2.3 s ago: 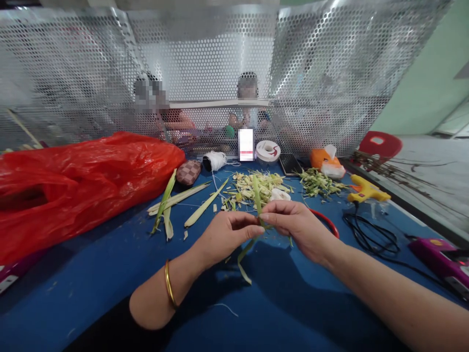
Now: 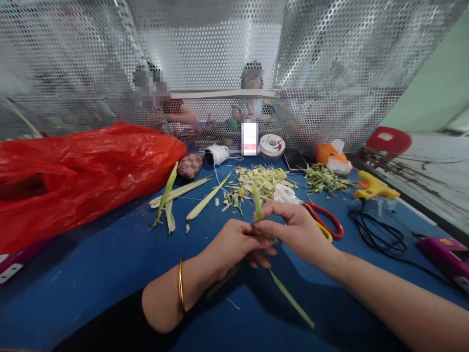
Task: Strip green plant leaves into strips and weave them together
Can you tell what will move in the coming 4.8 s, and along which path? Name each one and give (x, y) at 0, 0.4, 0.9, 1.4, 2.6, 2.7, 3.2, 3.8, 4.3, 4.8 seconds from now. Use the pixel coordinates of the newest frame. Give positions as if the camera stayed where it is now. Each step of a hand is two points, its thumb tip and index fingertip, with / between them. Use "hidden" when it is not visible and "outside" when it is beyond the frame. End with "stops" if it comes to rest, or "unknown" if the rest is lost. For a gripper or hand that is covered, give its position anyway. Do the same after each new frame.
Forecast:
woven green leaf strips: (259, 217) (249, 229) (247, 224) (253, 219) (246, 220) (245, 220) (247, 222) (247, 227) (247, 226) (252, 221)
left hand: (275, 241)/(276, 247) (258, 218)/(260, 221) (258, 213)/(258, 217) (257, 212)/(260, 213) (251, 210)/(254, 213) (249, 210)/(252, 212) (252, 214)/(255, 215) (253, 217)/(258, 221) (256, 216)/(256, 222) (261, 215)/(261, 221)
right hand: (257, 223)/(259, 229) (254, 263)/(249, 258) (247, 252)/(237, 247) (264, 212)/(263, 217) (263, 225)/(253, 230) (263, 228)/(251, 228) (258, 235)/(252, 230) (258, 232)/(252, 235) (260, 228)/(252, 234) (261, 219)/(261, 221)

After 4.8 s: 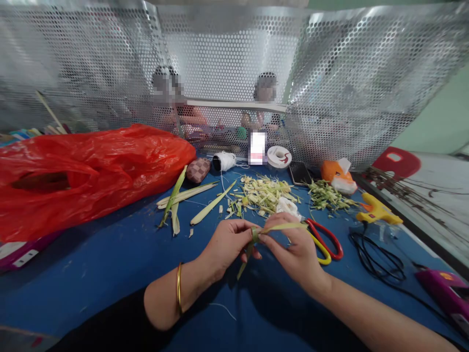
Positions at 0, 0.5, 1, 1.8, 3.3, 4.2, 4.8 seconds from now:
woven green leaf strips: (255, 234) (258, 232) (256, 232) (257, 226) stops
left hand: (264, 229)/(264, 235) (260, 231)/(267, 230) (260, 229)/(262, 228) (262, 233)/(265, 228) (256, 226)/(250, 223) (256, 225)/(250, 223) (257, 232)/(255, 230)
right hand: (264, 233)/(264, 235) (265, 230)/(268, 233) (263, 233)/(268, 235) (262, 226)/(270, 236) (270, 224)/(278, 242) (273, 236)/(280, 251) (263, 232)/(267, 234)

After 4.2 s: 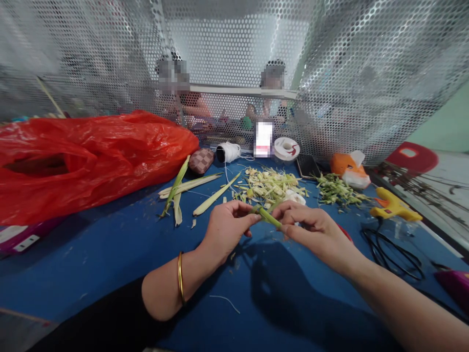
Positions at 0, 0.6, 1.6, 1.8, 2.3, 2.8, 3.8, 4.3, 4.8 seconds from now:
left hand: (262, 217)/(255, 214) (263, 224)/(261, 222) (270, 229)/(268, 211) (266, 225)/(265, 212) (265, 222)/(262, 211) (264, 221)/(261, 210) (260, 220)/(260, 222) (270, 230)/(269, 235) (272, 232)/(267, 238)
right hand: (282, 228)/(289, 243) (270, 223)/(275, 225) (270, 222)/(276, 218) (274, 218)/(277, 212) (282, 207)/(284, 209) (269, 221)/(268, 218) (269, 220)/(268, 222) (271, 217)/(268, 220) (277, 212)/(272, 214)

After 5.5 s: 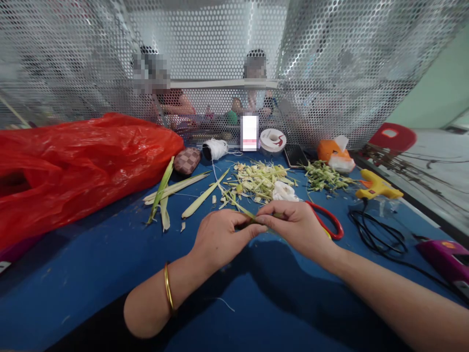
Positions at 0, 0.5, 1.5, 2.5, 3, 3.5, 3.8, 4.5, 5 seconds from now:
woven green leaf strips: (254, 219) (252, 220) (252, 220) (243, 215) (248, 224) (247, 226) (252, 230) (259, 242) (246, 218)
left hand: (262, 226)/(254, 234) (265, 221)/(270, 211) (261, 227)/(262, 225) (249, 212)/(250, 210) (256, 215)/(257, 224) (255, 226)/(255, 229) (261, 235)/(257, 245) (270, 248)/(267, 264) (249, 205)/(256, 219)
right hand: (258, 218)/(258, 224) (255, 216)/(256, 224) (268, 205)/(267, 200) (254, 235)/(266, 258) (258, 218)/(262, 230) (263, 217)/(273, 227) (255, 220)/(254, 223) (257, 221)/(263, 227) (254, 224)/(266, 235)

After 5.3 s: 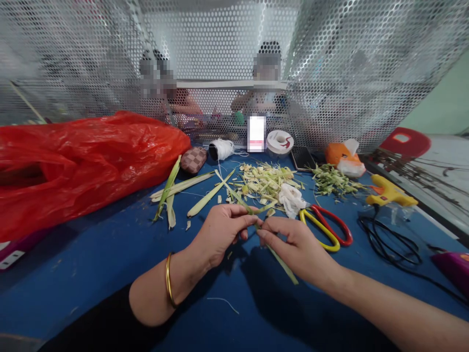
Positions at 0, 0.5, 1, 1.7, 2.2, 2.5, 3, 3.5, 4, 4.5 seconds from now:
left hand: (261, 217)/(262, 217) (258, 217)/(259, 214) (257, 208)/(261, 221) (257, 213)/(255, 219) (260, 214)/(261, 207) (261, 214)/(261, 207) (259, 216)/(260, 207) (258, 214)/(256, 206) (257, 209)/(261, 209) (256, 205)/(263, 211)
right hand: (260, 231)/(268, 249) (258, 236)/(273, 255) (266, 217)/(267, 226) (271, 213)/(269, 213) (252, 230)/(257, 240) (251, 231)/(249, 238) (251, 234)/(261, 249) (251, 237)/(262, 252) (250, 233)/(256, 247) (248, 234)/(260, 250)

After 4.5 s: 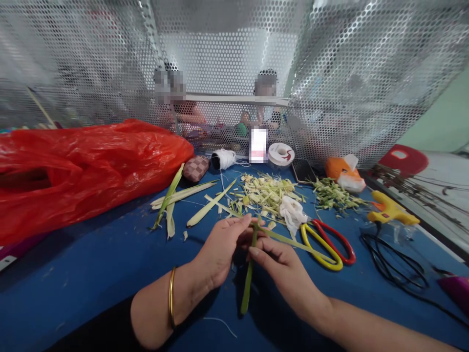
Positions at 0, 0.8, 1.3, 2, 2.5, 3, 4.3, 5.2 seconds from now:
woven green leaf strips: (256, 227) (249, 232) (252, 241) (251, 227) (251, 230) (247, 218) (245, 218) (230, 202)
left hand: (258, 218)/(265, 224) (257, 217)/(263, 235) (264, 243)/(262, 253) (252, 220)/(257, 229) (253, 231)/(255, 228) (243, 205)/(254, 216) (245, 220)/(246, 212) (236, 207)/(233, 203)
right hand: (249, 249)/(261, 266) (264, 228)/(258, 227) (265, 232)/(270, 244) (270, 224)/(274, 236) (261, 246)/(267, 262) (279, 209)/(268, 234) (275, 213)/(266, 221) (267, 219)/(261, 228)

